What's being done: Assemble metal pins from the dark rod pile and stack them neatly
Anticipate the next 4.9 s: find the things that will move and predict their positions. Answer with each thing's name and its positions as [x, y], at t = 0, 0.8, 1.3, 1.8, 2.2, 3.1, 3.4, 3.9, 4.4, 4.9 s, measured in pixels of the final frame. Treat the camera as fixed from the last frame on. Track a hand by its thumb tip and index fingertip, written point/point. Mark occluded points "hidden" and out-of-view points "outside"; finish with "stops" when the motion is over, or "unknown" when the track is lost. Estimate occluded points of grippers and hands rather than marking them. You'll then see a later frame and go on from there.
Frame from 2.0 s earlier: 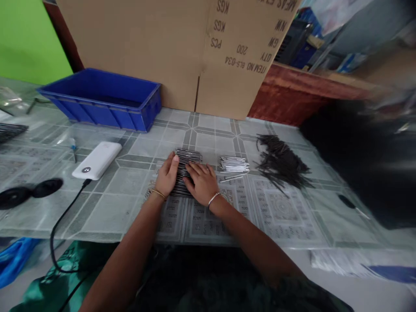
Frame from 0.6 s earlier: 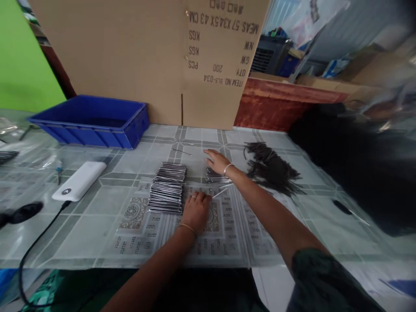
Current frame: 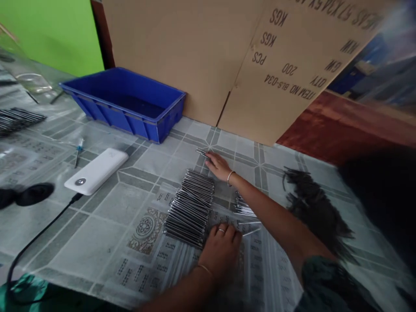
black-sleeved metal pin: [202, 153] [192, 170] hidden hidden hidden hidden hidden hidden hidden hidden
left hand: [238, 244]/[239, 237] [237, 243]/[240, 237] [191, 163]/[191, 157] [199, 169]/[199, 170] [202, 177]/[203, 177] [203, 177]/[201, 174] [205, 176]/[201, 171] [204, 176]/[202, 174] [206, 176]/[202, 165] [247, 252]/[242, 243]
right hand: [205, 162]/[204, 155] [199, 173]/[192, 167] [207, 167]/[207, 156] [220, 161]/[219, 154] [210, 173]/[214, 156] [208, 176]/[206, 169] [208, 180]/[205, 176] [208, 179]/[208, 168] [223, 186]/[224, 172] [304, 257]/[302, 245]

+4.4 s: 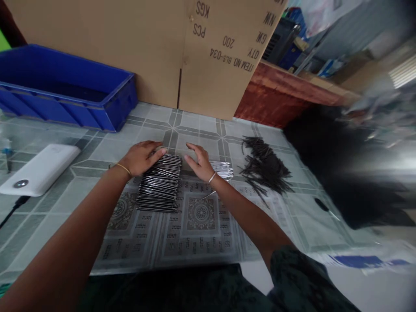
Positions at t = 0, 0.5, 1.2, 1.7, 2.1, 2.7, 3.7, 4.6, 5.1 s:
silver metal pin: [209, 196] [221, 193] [216, 202] [214, 201] [213, 203] [212, 203] [216, 202] stops
thin black sleeve: hidden hidden [269, 182] [278, 179] [235, 209] [234, 200] [229, 195] stops
left hand: [166, 150]/[164, 145] [214, 204]/[211, 201] [209, 205]/[206, 199] [205, 205]/[206, 199] [202, 205]/[198, 202] [202, 205]/[203, 201] stops
right hand: [185, 157]/[185, 145] [258, 198]/[257, 190] [270, 186]/[265, 181] [281, 183]/[277, 177] [242, 213]/[237, 207] [241, 203]/[236, 198] [230, 197]/[227, 195] stops

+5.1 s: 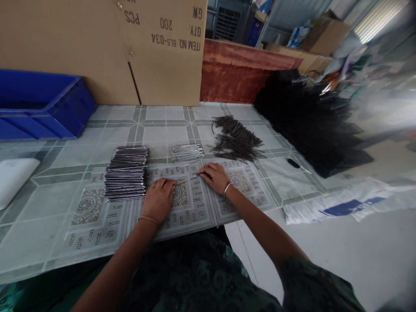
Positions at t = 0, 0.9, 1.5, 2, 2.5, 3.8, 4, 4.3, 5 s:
silver metal pin: [188, 164] [188, 164] [188, 164] [187, 164] [191, 168] [193, 175] [193, 177] [180, 177] hidden
thin black sleeve: [200, 174] [186, 181] hidden hidden hidden hidden hidden hidden hidden
thin black sleeve: hidden hidden hidden hidden [216, 137] [209, 170] [205, 174] [185, 177] hidden
left hand: [173, 187]/[176, 184] [174, 186]/[173, 180] [115, 175]/[114, 168] [175, 180]/[177, 173] [180, 173]/[180, 174] [182, 180]/[183, 179] [185, 181]/[187, 180] [176, 177]/[178, 173] [117, 172]/[120, 172]
right hand: [201, 175]/[198, 174] [188, 181]/[186, 181] [119, 171]/[119, 168] [216, 151]/[214, 146] [218, 144]/[213, 139] [210, 172]/[205, 171] [206, 176]/[202, 175] [184, 180]/[183, 178] [126, 167]/[123, 166]

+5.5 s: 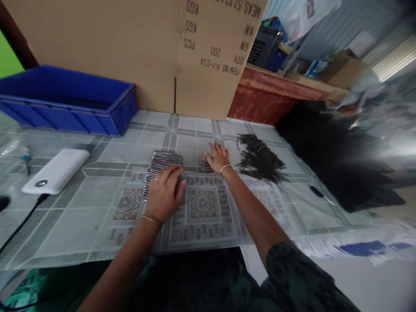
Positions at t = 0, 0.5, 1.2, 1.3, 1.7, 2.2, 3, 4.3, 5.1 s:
silver metal pin: hidden hidden hidden hidden [221, 184] [221, 190] [222, 191] [184, 179] hidden
thin black sleeve: hidden hidden hidden hidden [248, 169] [251, 169] [239, 190] [190, 179] hidden
left hand: [185, 182]/[183, 171] [220, 193]/[205, 173] [211, 191]/[212, 184] [211, 189]/[211, 188] [210, 187]/[209, 188] [212, 197]/[214, 193] [212, 198]/[214, 193] [185, 184]/[181, 171] [157, 163]/[159, 160]
right hand: [203, 155]/[206, 147] [207, 170]/[208, 160] [247, 176]/[246, 170] [250, 177]/[248, 174] [251, 172]/[249, 173] [255, 174]/[247, 170] [240, 192]/[236, 190] [186, 181]/[184, 181] [169, 165]/[177, 157]

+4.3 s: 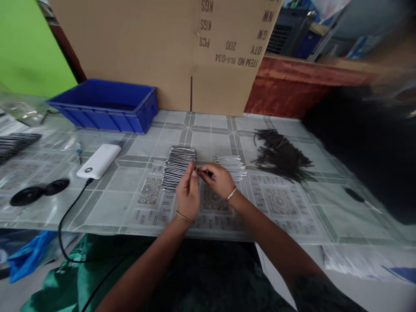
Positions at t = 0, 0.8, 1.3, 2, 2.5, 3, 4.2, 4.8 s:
silver metal pin: hidden hidden hidden hidden [228, 177] [226, 178] [231, 185] [232, 186]
thin black sleeve: hidden hidden hidden hidden hidden [266, 163] [251, 184] [251, 185]
left hand: [197, 174]/[194, 162] [173, 156]/[175, 153] [174, 157]/[175, 154] [223, 186]/[225, 180] [219, 180]/[217, 179] [216, 185]/[217, 180] [221, 189]/[221, 188] [221, 190]/[221, 188]
right hand: [199, 173]/[197, 173] [184, 158]/[192, 151] [180, 166]/[181, 158] [268, 174]/[265, 171] [269, 169]/[267, 169] [269, 166]/[268, 164] [251, 186]/[247, 184] [250, 186]/[247, 185]

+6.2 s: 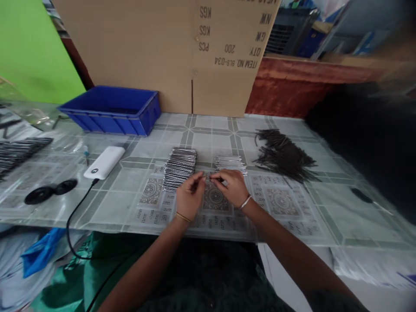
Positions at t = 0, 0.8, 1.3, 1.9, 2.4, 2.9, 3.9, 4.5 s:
silver metal pin: hidden hidden hidden [225, 177] [230, 187] [232, 188] [232, 188] [229, 189]
thin black sleeve: hidden hidden hidden [289, 158] [289, 160] [273, 160] [250, 188] [234, 190]
left hand: [204, 179]/[203, 172] [213, 184]/[215, 176] [218, 181]/[218, 178] [217, 177]/[215, 176] [220, 194]/[223, 190] [222, 192]/[223, 190] [222, 192]/[223, 189] [227, 193]/[227, 185]

